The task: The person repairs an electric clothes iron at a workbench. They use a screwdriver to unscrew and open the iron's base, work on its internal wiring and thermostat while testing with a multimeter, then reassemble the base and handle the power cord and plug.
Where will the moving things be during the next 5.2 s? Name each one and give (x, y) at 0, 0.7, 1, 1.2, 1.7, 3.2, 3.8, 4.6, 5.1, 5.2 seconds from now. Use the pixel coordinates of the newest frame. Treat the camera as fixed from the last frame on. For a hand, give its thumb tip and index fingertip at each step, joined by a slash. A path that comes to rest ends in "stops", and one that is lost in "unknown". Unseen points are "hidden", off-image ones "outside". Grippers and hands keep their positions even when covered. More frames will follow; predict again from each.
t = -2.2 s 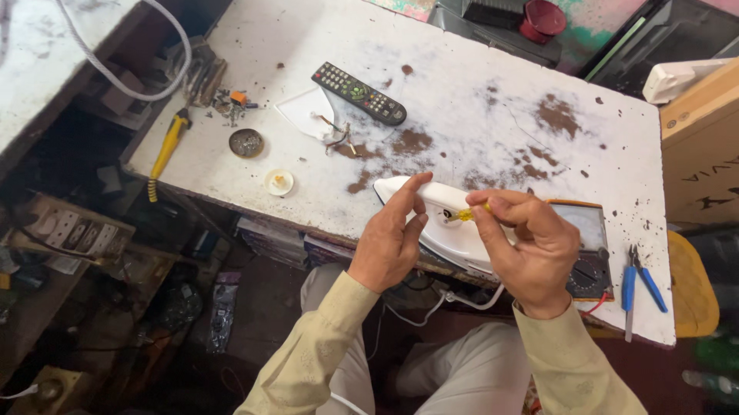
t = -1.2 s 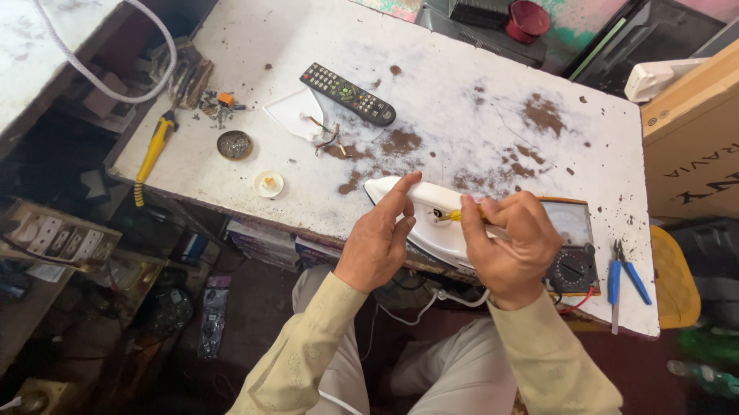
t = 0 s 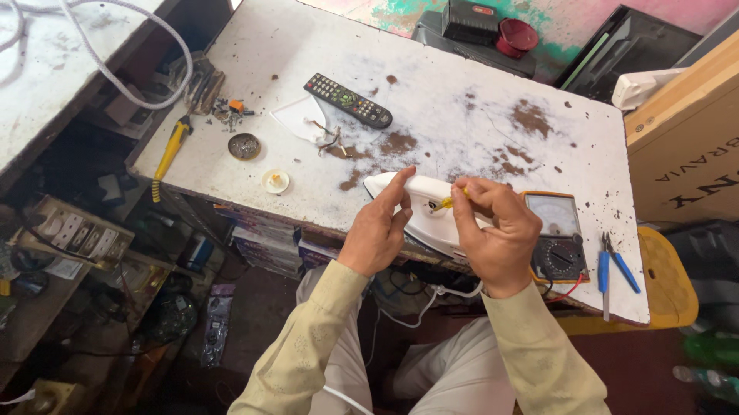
white electric iron: (436, 221) (440, 213) (440, 213) (440, 213) (440, 213) (454, 218) (458, 213) stops
yellow screwdriver: (447, 203) (517, 210) (476, 268) (483, 272) (494, 171) (486, 158) (476, 159) stops
left hand: (406, 215)/(411, 166) (400, 213)/(401, 206) (435, 255)/(436, 244) (443, 264)/(434, 242) (416, 223)/(414, 195) (423, 197)/(447, 177) (434, 188)/(451, 170) (440, 190)/(451, 169) stops
right hand: (454, 193)/(469, 197) (538, 179)/(533, 170) (452, 261)/(448, 247) (456, 267)/(452, 259) (470, 184)/(466, 183) (502, 145)/(512, 130) (482, 146)/(488, 131) (471, 144)/(482, 128) stops

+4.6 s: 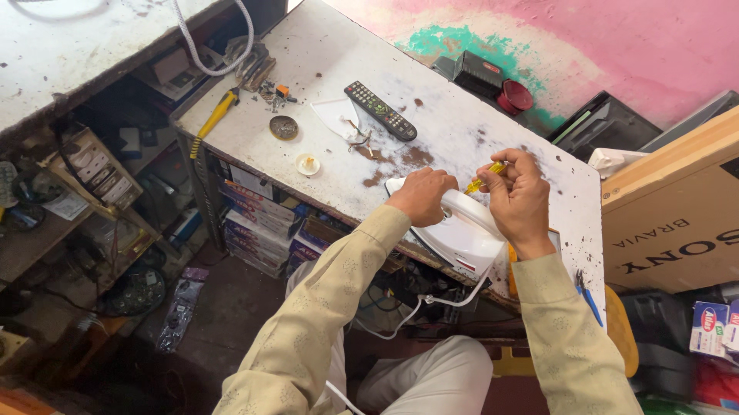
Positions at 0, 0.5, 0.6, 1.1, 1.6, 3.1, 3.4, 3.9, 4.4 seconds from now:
white electric iron: (458, 231) (457, 228) (457, 228) (455, 228) (453, 229) (444, 235) (443, 232) (451, 237) (449, 238)
yellow screwdriver: (482, 180) (484, 179) (484, 179) (483, 182) (480, 183) (466, 194) stops
left hand: (440, 210)/(453, 193) (444, 211)/(449, 193) (445, 211)/(449, 193) (443, 210)/(449, 192) (440, 210)/(449, 192) (419, 212)/(433, 196) (420, 213)/(434, 202) (424, 215)/(440, 202) (431, 215)/(440, 199)
right hand: (483, 170)/(494, 159) (482, 170)/(498, 159) (482, 170)/(498, 160) (475, 174)/(498, 164) (475, 173)/(484, 151) (469, 177)/(483, 183) (476, 182)/(490, 187) (477, 181)/(493, 185) (476, 186)/(488, 191)

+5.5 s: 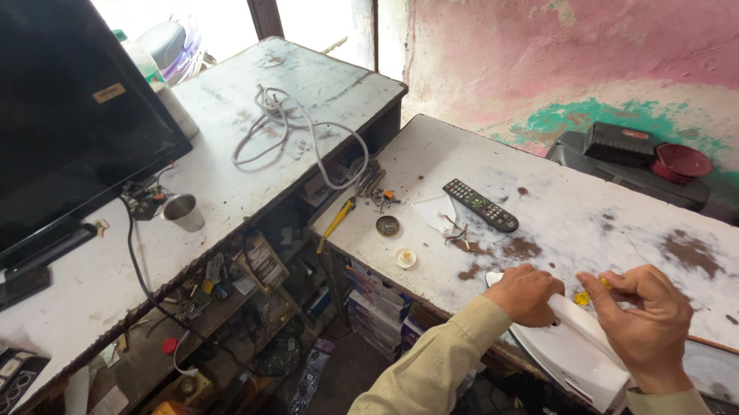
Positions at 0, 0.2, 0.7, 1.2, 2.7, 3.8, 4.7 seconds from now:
white electric iron: (568, 342) (566, 347) (565, 349) (573, 347) (573, 351) (560, 352) (556, 310)
yellow screwdriver: (584, 296) (582, 294) (588, 297) (588, 301) (594, 307) (590, 305) (651, 381)
left hand: (549, 314)/(559, 299) (545, 315)/(559, 300) (549, 320)/(558, 301) (553, 322)/(562, 302) (553, 317)/(562, 307) (541, 306)/(566, 304) (542, 261)/(565, 243)
right hand: (589, 280)/(608, 288) (591, 291)/(598, 283) (587, 282)/(613, 291) (596, 286)/(615, 296) (604, 291)/(623, 302) (593, 286)/(615, 295) (643, 384)/(660, 359)

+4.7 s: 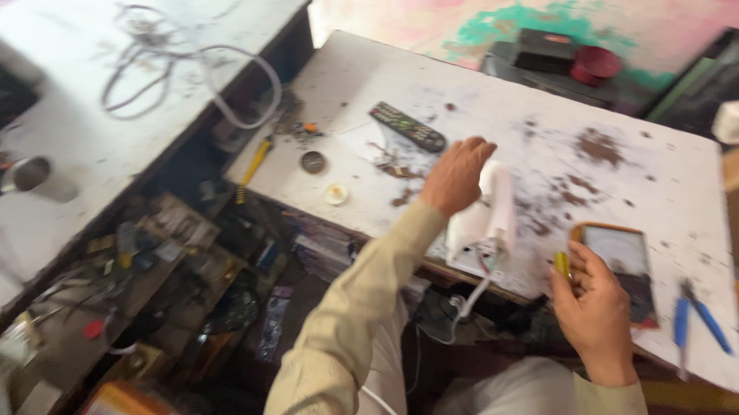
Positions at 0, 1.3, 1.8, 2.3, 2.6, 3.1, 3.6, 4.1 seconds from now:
white electric iron: (485, 219) (494, 219) (488, 216) (493, 238) (497, 237) (502, 252) (522, 267) (523, 266)
yellow screwdriver: (562, 266) (547, 258) (547, 258) (547, 258) (547, 258) (547, 258) hidden hidden
round cream thermostat knob: (335, 194) (513, 310) (579, 327) (538, 319) (525, 281) (512, 259) (532, 263) (534, 266)
left hand: (470, 175)/(490, 154) (503, 304)/(503, 311) (495, 231)/(475, 199) (468, 248)/(476, 209) (476, 263)/(479, 222) (541, 319)/(506, 262) (594, 359)/(548, 291) (591, 359)/(548, 287)
right hand: (556, 270)/(570, 246) (487, 326)/(523, 302) (551, 337)/(579, 312) (527, 340)/(545, 312) (518, 304)/(530, 281) (526, 288)/(532, 268) (555, 293)/(561, 278) (566, 293)/(571, 288)

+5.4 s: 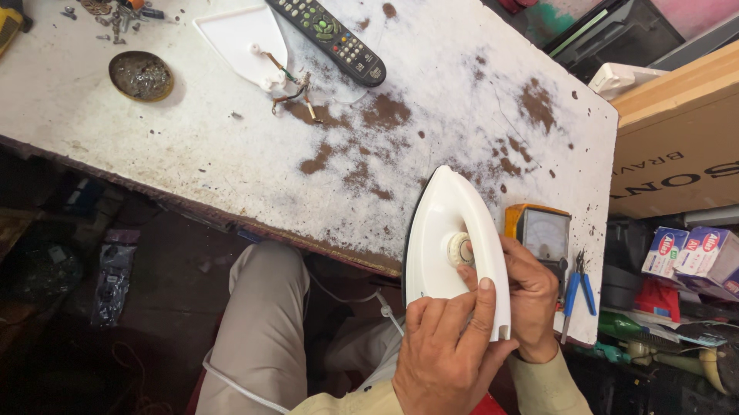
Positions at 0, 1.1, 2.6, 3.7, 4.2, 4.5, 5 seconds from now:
white electric iron: (453, 248) (460, 257) (448, 254) (443, 242) (430, 191) (439, 173) (434, 176)
round cream thermostat knob: (462, 249) (477, 254) (553, 300) stops
left hand: (509, 350)/(485, 282) (449, 241)/(440, 191) (434, 227)/(414, 178) (451, 319)/(462, 306) (426, 244)/(432, 230) (426, 221)/(427, 196) (336, 300)/(340, 291)
right hand: (461, 269)/(471, 243) (459, 268)/(464, 244) (488, 251)/(484, 231) (448, 252)/(457, 221) (449, 198)/(456, 172) (479, 183)/(484, 164) (369, 305)/(387, 279)

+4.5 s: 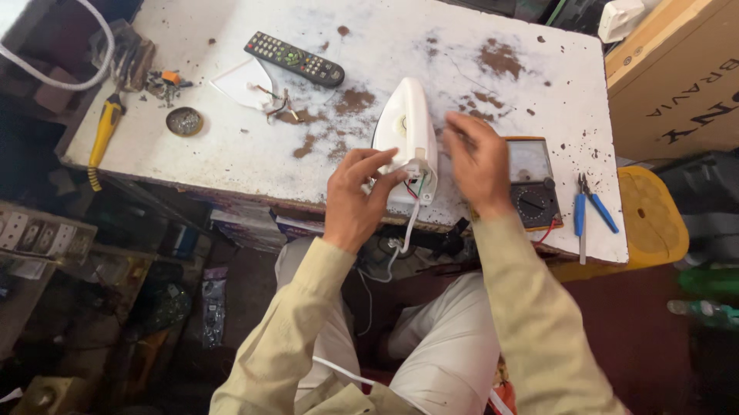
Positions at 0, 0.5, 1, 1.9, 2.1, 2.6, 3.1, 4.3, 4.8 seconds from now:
white plastic iron back cover: (245, 84) (245, 84) (245, 84) (245, 84) (245, 84) (245, 84) (245, 84) (255, 82) (266, 22)
white power cord with sleeve: (398, 247) (398, 247) (387, 273) (406, 311) (421, 296) (414, 284) (395, 261) hidden hidden
left hand: (399, 175)/(393, 154) (355, 268)/(357, 259) (355, 308)/(353, 267) (400, 326)/(402, 315) (424, 313)/(423, 297) (421, 194)/(404, 191) (402, 217)/(388, 199) (410, 206)/(402, 186) (425, 202)/(415, 188)
right hand: (446, 136)/(447, 119) (396, 276)/(408, 252) (385, 280)/(377, 276) (388, 350)/(393, 312) (392, 358)/(385, 350) (393, 345)/(389, 345) (386, 321)/(385, 310) (270, 101)/(281, 96) (291, 13)/(301, 33)

